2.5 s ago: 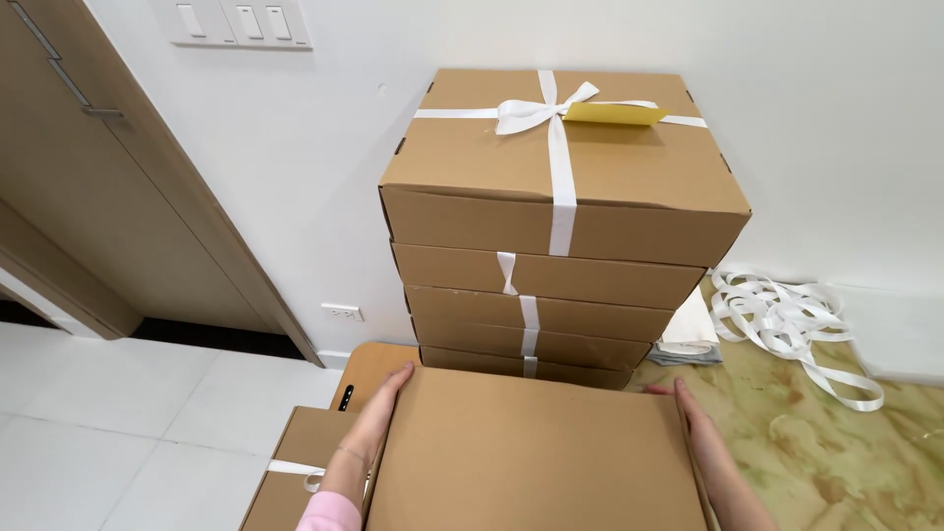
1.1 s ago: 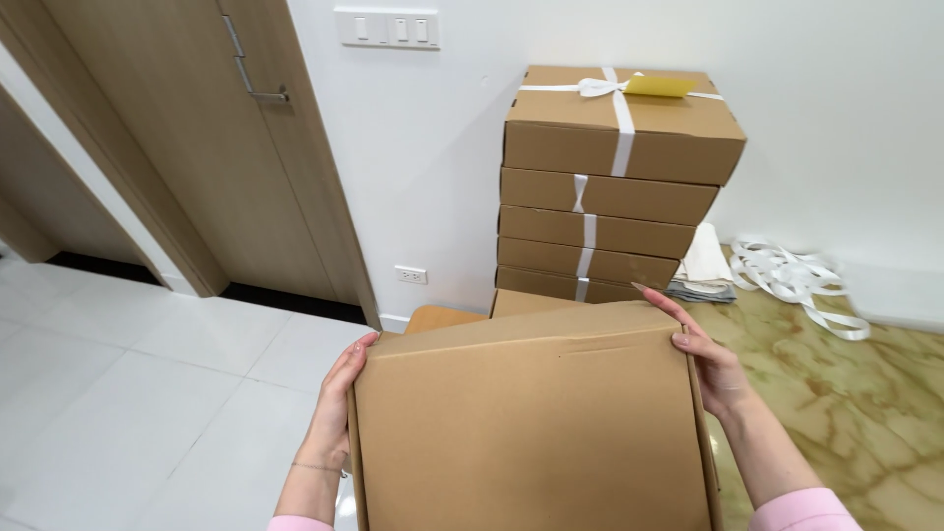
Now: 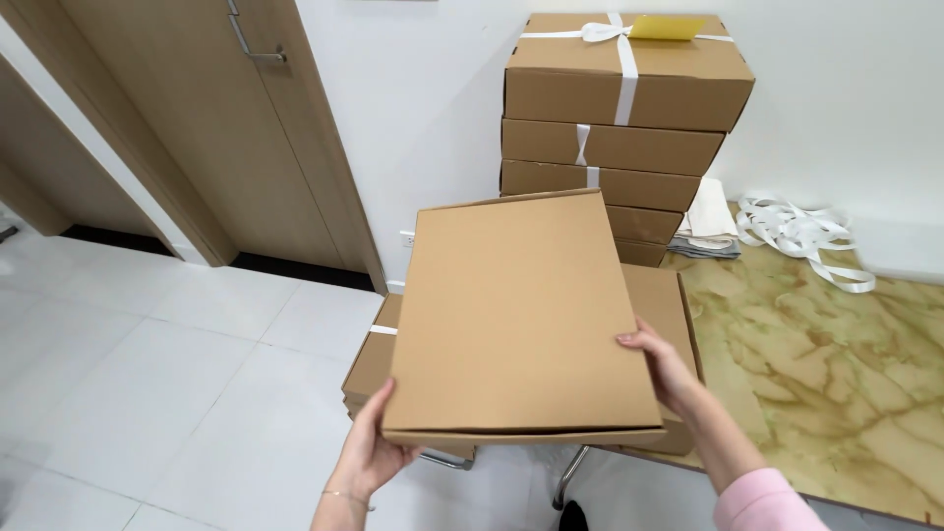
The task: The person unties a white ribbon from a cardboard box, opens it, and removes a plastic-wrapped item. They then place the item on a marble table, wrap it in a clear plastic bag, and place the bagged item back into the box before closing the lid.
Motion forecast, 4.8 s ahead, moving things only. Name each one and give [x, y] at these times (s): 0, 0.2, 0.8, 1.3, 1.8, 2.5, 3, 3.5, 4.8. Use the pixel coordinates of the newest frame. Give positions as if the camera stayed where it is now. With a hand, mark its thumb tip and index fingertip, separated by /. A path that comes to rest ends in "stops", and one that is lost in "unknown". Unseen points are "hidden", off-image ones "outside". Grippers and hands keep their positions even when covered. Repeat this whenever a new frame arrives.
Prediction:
plain cardboard box with hinged lid: [516, 317] [534, 331] [539, 331] [609, 314] [598, 306] [595, 315] [608, 315] [605, 311] [602, 282]
left hand: [393, 382]/[407, 389] [414, 400]/[431, 408] [503, 383]/[494, 396] [483, 330]/[443, 339] [488, 324]/[470, 337] [482, 334]/[476, 391] [499, 312]/[474, 346] [453, 344]/[462, 287] [524, 303]/[502, 297]
right hand: [623, 342]/[614, 313] [647, 324]/[624, 308] [678, 359]/[655, 362] [733, 346]/[719, 352] [724, 330]/[706, 342] [718, 340]/[697, 350] [740, 351]/[710, 340] [721, 352]/[708, 358] [714, 350]/[715, 318]

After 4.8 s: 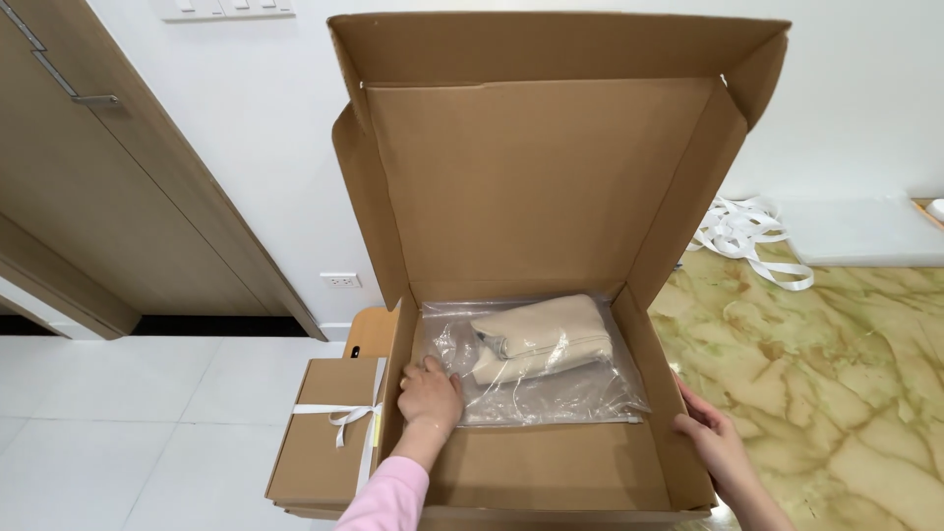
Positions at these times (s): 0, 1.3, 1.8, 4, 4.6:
plain cardboard box with hinged lid: [538, 347] [524, 339] [522, 340] [458, 362] [458, 362]
clear plastic zip bag: [528, 364] [522, 368] [522, 375] [834, 447] [839, 450]
folded beige cloth: [543, 338] [549, 340] [541, 348] [874, 423] [880, 417]
left hand: [455, 375]/[430, 370] [488, 363]/[481, 353] [479, 415]/[434, 392] unknown
right hand: [674, 424]/[669, 376] [671, 421]/[666, 374] [669, 420]/[666, 373] [931, 431]/[936, 388] [933, 417]/[915, 398]

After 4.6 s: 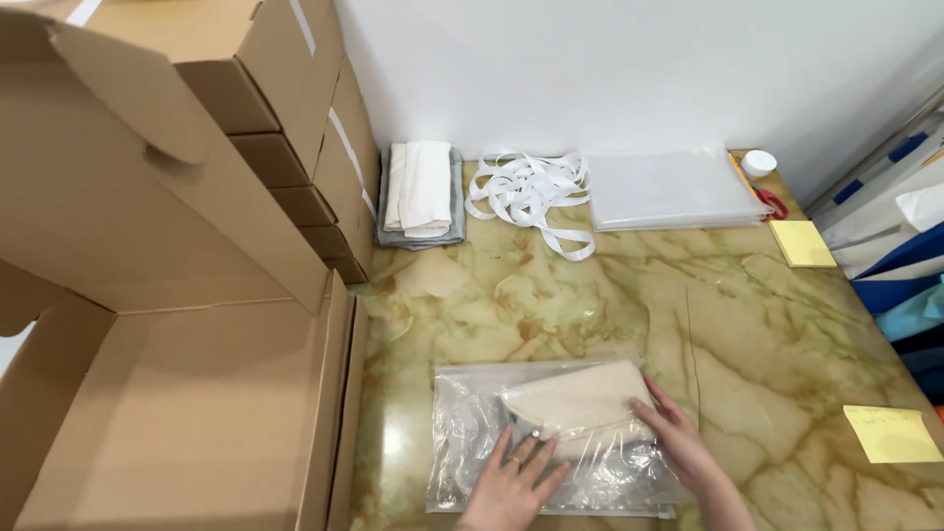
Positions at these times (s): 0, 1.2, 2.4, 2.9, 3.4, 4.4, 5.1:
clear plastic zip bag: [549, 440] [539, 380] [536, 369] [546, 361] [554, 370] stops
folded beige cloth: [578, 409] [560, 317] [563, 321] [563, 321] [563, 321] [563, 321] [565, 350]
left hand: [538, 491]/[567, 461] [620, 478]/[635, 423] [650, 481]/[653, 480] [469, 502]/[469, 487] [492, 520]/[476, 508] [566, 382]/[555, 382] [562, 368]/[562, 364]
right hand: [637, 403]/[645, 377] [663, 463]/[661, 457] [680, 496]/[681, 501] [688, 483]/[692, 490] [696, 489]/[700, 493] [579, 446]/[585, 448] [585, 298]/[575, 287]

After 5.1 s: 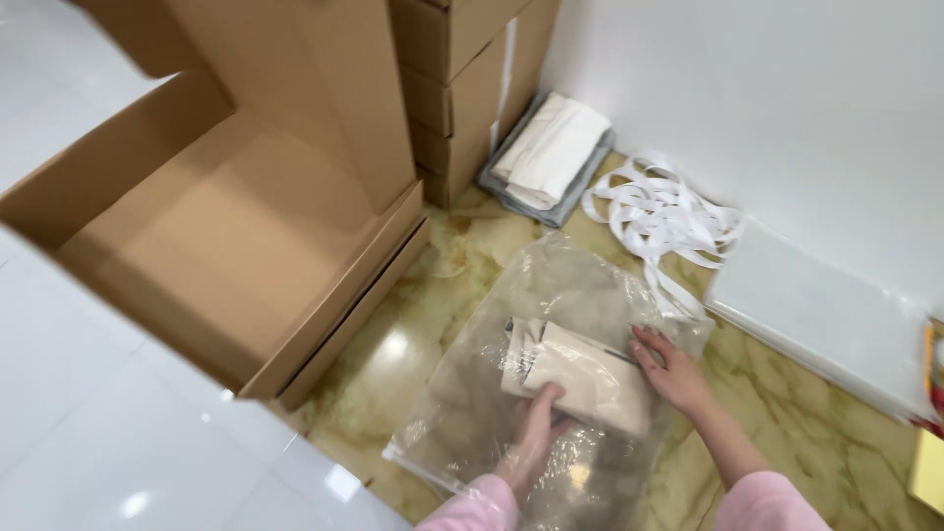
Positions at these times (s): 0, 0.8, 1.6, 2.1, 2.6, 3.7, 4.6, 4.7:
clear plastic zip bag: [553, 391] [561, 352] [568, 372] [568, 372] [568, 372] [568, 372] [568, 372] [562, 391]
folded beige cloth: [578, 378] outside [544, 399] [543, 409] hidden [537, 412] stops
left hand: [563, 390]/[566, 388] outside [506, 411]/[503, 389] [467, 380]/[455, 337] [602, 294]/[610, 268] [429, 392]/[443, 354] [372, 462]/[392, 451] [372, 458]/[388, 450]
right hand: [633, 344]/[631, 328] [603, 370]/[613, 316] [602, 433]/[597, 398] [627, 428]/[645, 416] [625, 314]/[641, 280] [604, 526]/[630, 485] outside outside

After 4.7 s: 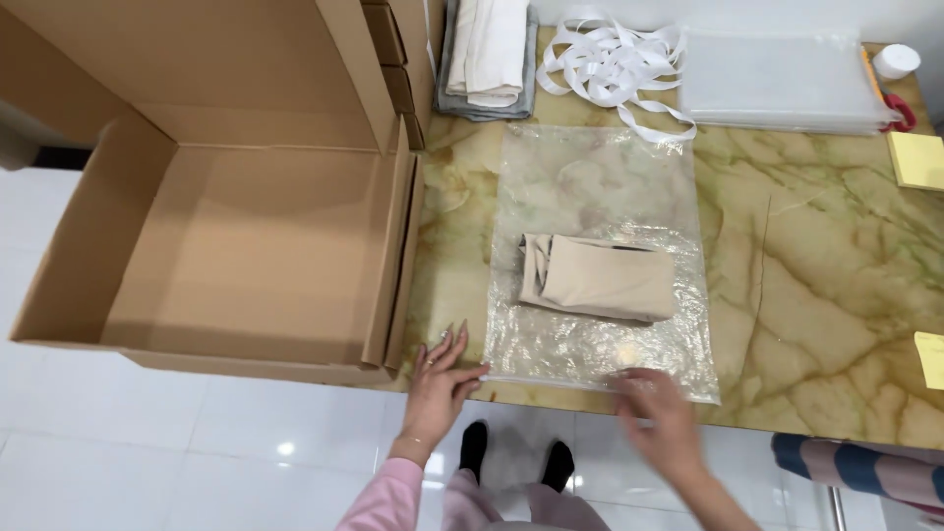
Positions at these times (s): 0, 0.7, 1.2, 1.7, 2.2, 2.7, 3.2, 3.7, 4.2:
clear plastic zip bag: [600, 258] [597, 257] [594, 253] [591, 256] [581, 255] [589, 260] [598, 231] stops
folded beige cloth: [597, 277] [597, 277] [597, 277] [597, 277] [597, 277] [597, 277] [594, 283] [590, 229] [491, 10]
left hand: [481, 382]/[491, 368] [482, 371]/[487, 369] [474, 366]/[486, 362] [474, 355]/[478, 361] [467, 354]/[471, 359] [478, 362]/[477, 362] [537, 270]/[511, 268] [554, 216]/[538, 225] [487, 29]/[485, 36]
right hand: [624, 398]/[621, 379] [492, 377]/[495, 364] [498, 376]/[492, 369] [596, 405]/[574, 374] [714, 410]/[699, 385] [710, 411]/[705, 395] [663, 266]/[670, 270] [639, 191]/[647, 185] outside

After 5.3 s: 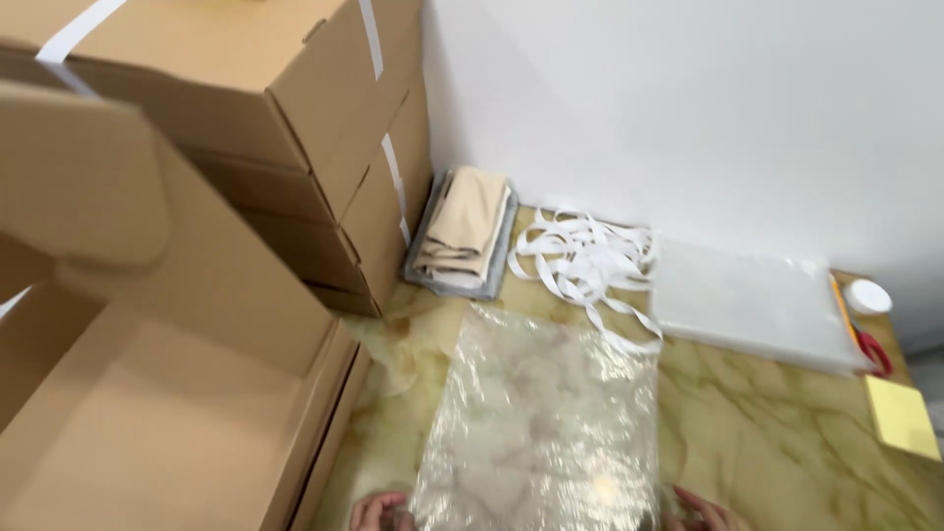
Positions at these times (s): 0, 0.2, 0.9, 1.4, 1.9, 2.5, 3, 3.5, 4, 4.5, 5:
clear plastic zip bag: [543, 435] [543, 435] [550, 446] [548, 466] [552, 497] [534, 478] [543, 479] [537, 473] [538, 478] [536, 467] [545, 471]
left hand: [401, 517]/[402, 495] [397, 530]/[397, 510] outside outside [420, 525]/outside [454, 382]/[448, 387] [466, 384]/[445, 377] [560, 447]/[553, 398] [474, 443]/[454, 403] [564, 520]/[553, 467] [447, 482]/[428, 437]
right hand: [660, 504]/[671, 478] [654, 529]/[674, 499] outside outside outside [650, 420]/[657, 428] [645, 411]/[657, 425] [569, 430]/[581, 392] [629, 464]/[647, 423] [627, 466]/[643, 425] [647, 504]/[677, 501]

